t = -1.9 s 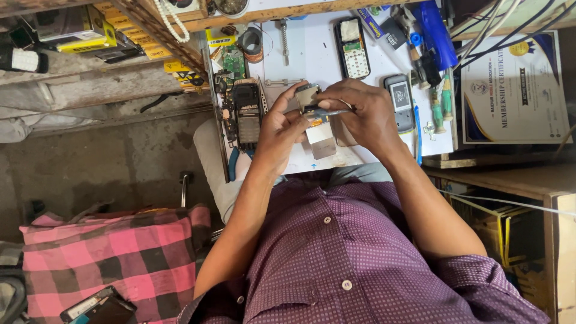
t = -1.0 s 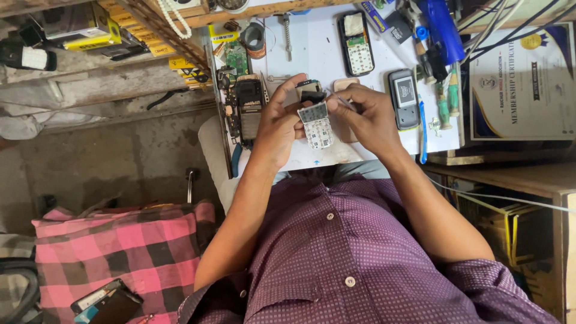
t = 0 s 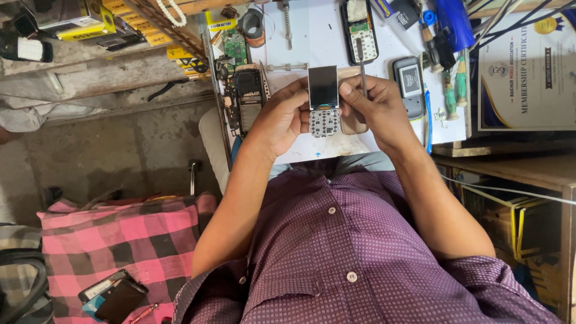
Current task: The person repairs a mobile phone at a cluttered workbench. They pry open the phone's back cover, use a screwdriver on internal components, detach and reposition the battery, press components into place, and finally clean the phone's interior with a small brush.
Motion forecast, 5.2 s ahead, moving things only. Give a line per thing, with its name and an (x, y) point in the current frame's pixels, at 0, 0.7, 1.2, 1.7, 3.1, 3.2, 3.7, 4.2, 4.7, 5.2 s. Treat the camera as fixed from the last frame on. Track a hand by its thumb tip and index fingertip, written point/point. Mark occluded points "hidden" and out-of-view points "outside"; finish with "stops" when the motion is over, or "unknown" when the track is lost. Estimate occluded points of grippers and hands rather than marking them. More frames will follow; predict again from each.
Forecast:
phone circuit board with screen and keypad: (324, 103) (328, 103) (331, 107) (331, 107) (331, 107) (331, 109) stops
thin metal pry tool: (364, 79) (368, 75) (372, 75) (373, 78) (358, 103) (349, 98) (349, 97) (346, 114) (349, 102) (359, 107)
left hand: (310, 89)/(325, 84) (313, 89)/(322, 75) (318, 91)/(322, 61) (318, 94)/(321, 62) (327, 98)/(322, 61) (329, 101)/(325, 62) (328, 108)/(326, 64) (333, 103)/(329, 76) (328, 104)/(326, 72) (329, 105)/(326, 66)
right hand: (344, 88)/(336, 95) (348, 87)/(341, 92) (352, 86)/(343, 89) (348, 91)/(343, 88) (346, 109)/(345, 81) (340, 103)/(338, 76) (344, 103)/(339, 85) (344, 92)/(344, 85) (342, 93)/(341, 84) (350, 107)/(345, 88)

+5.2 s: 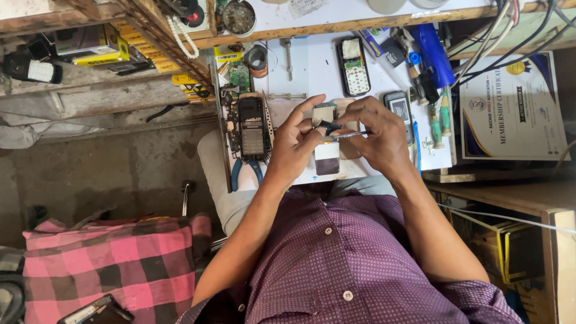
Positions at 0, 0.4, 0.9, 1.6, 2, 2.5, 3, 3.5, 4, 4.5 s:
thin metal pry tool: (353, 134) (347, 145) (341, 144) (343, 132) (348, 121) (351, 102) (351, 104) (351, 116) (344, 119) (351, 102)
left hand: (324, 131)/(322, 96) (330, 132)/(326, 100) (335, 132)/(330, 101) (329, 135)/(331, 101) (333, 136)/(328, 105) (328, 137)/(323, 108) (327, 133)/(322, 104) (327, 132)/(321, 105) (328, 136)/(325, 109) (328, 137)/(324, 111)
right hand: (344, 134)/(339, 117) (342, 135)/(334, 122) (339, 123)/(344, 119) (341, 114)/(343, 111) (352, 117)/(345, 108) (336, 109)/(337, 105) (330, 121)/(331, 107) (327, 126)/(334, 108) (330, 117)/(340, 114) (331, 113)/(345, 114)

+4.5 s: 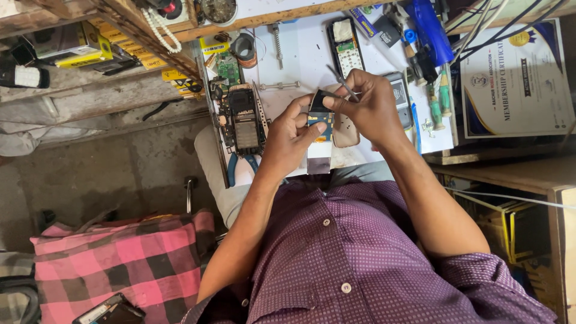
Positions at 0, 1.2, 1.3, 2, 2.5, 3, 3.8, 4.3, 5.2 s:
thin metal pry tool: (347, 87) (340, 122) (342, 121) (333, 137) (331, 111) (361, 93) (345, 99) (355, 87) (334, 92)
left hand: (325, 125)/(318, 99) (316, 118)/(320, 101) (317, 119)/(322, 100) (312, 112)/(322, 101) (318, 116)/(320, 95) (316, 117)/(310, 88) (317, 116)/(312, 114) (318, 116)/(310, 88) (307, 124)/(301, 113)
right hand: (326, 100)/(340, 101) (342, 122)/(325, 106) (340, 121)/(326, 108) (342, 129)/(321, 112) (350, 111)/(330, 105) (327, 112)/(333, 100) (327, 113)/(332, 108) (330, 112)/(331, 106) (319, 111)/(320, 108)

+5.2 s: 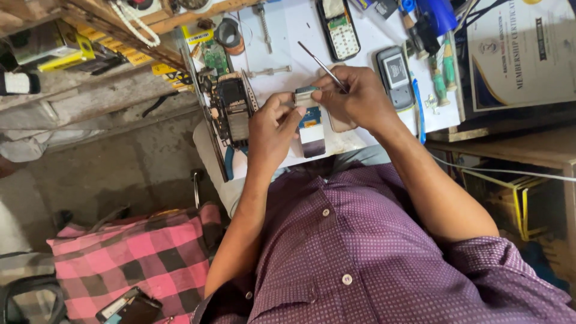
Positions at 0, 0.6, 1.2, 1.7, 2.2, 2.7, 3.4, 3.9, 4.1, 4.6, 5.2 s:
phone circuit board with screen and keypad: (310, 122) (305, 122) (304, 117) (301, 118) (298, 112) (297, 114) (304, 111) stops
thin metal pry tool: (329, 73) (404, 66) (437, 84) (389, 102) (388, 94) (381, 93) (392, 114) stops
left hand: (303, 110)/(297, 98) (292, 112)/(284, 95) (325, 129)/(285, 86) (313, 128)/(279, 80) (300, 130)/(279, 81) (300, 137)/(277, 96) (302, 130)/(289, 97) (298, 128)/(284, 98) (300, 127)/(284, 99) (300, 126)/(286, 102) (302, 128)/(286, 106)
right hand: (316, 95)/(317, 91) (401, 86)/(400, 60) (432, 101)/(430, 93) (392, 120)/(384, 102) (387, 120)/(383, 101) (391, 118)/(382, 103) (338, 123)/(333, 112) (326, 128)/(323, 116) (314, 129)/(312, 108) (315, 129)/(311, 117) (314, 129)/(314, 111)

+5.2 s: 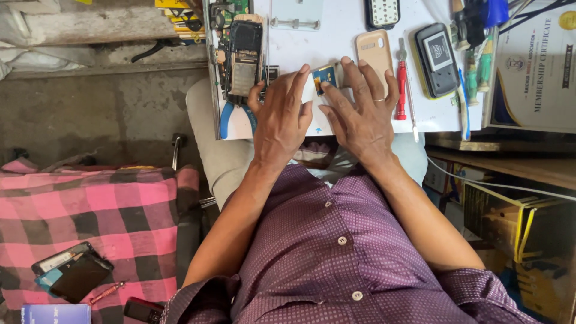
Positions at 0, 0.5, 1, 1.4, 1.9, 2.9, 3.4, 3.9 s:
blue and white toothbrush: (464, 103) (464, 103) (464, 103) (464, 103) (464, 103) (462, 86) (459, 72) (486, 48)
left hand: (311, 103)/(302, 69) (313, 104)/(302, 69) (317, 107)/(300, 69) (317, 106)/(299, 70) (318, 106)/(298, 69) (314, 110)/(308, 83) stops
right hand: (322, 107)/(327, 86) (323, 106)/(326, 86) (329, 106)/(334, 96) (328, 107)/(333, 97) (329, 107)/(334, 98) (455, 94)/(466, 86) (459, 87)/(467, 86) (470, 68)/(493, 34)

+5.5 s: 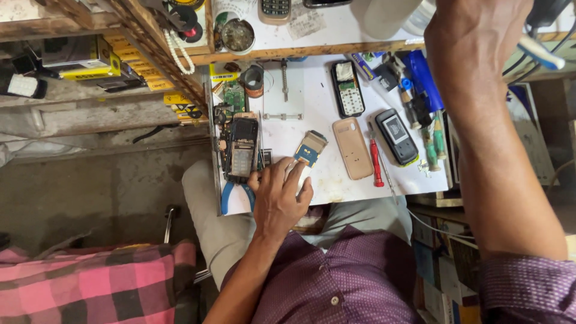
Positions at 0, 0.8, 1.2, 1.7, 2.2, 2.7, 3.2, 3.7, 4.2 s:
blue and white toothbrush: (527, 43) (491, 130) (481, 156) (483, 182) (340, 180) (339, 185) (337, 179) (332, 176) (328, 166)
right hand: (471, 8)/(448, 0) (515, 50)/(504, 63) (483, 151)/(476, 147) (469, 184)/(472, 167) (344, 190)/(332, 168) (345, 194)/(331, 172) (342, 188)/(328, 168) (336, 184)/(324, 164) (331, 177)/(320, 158)

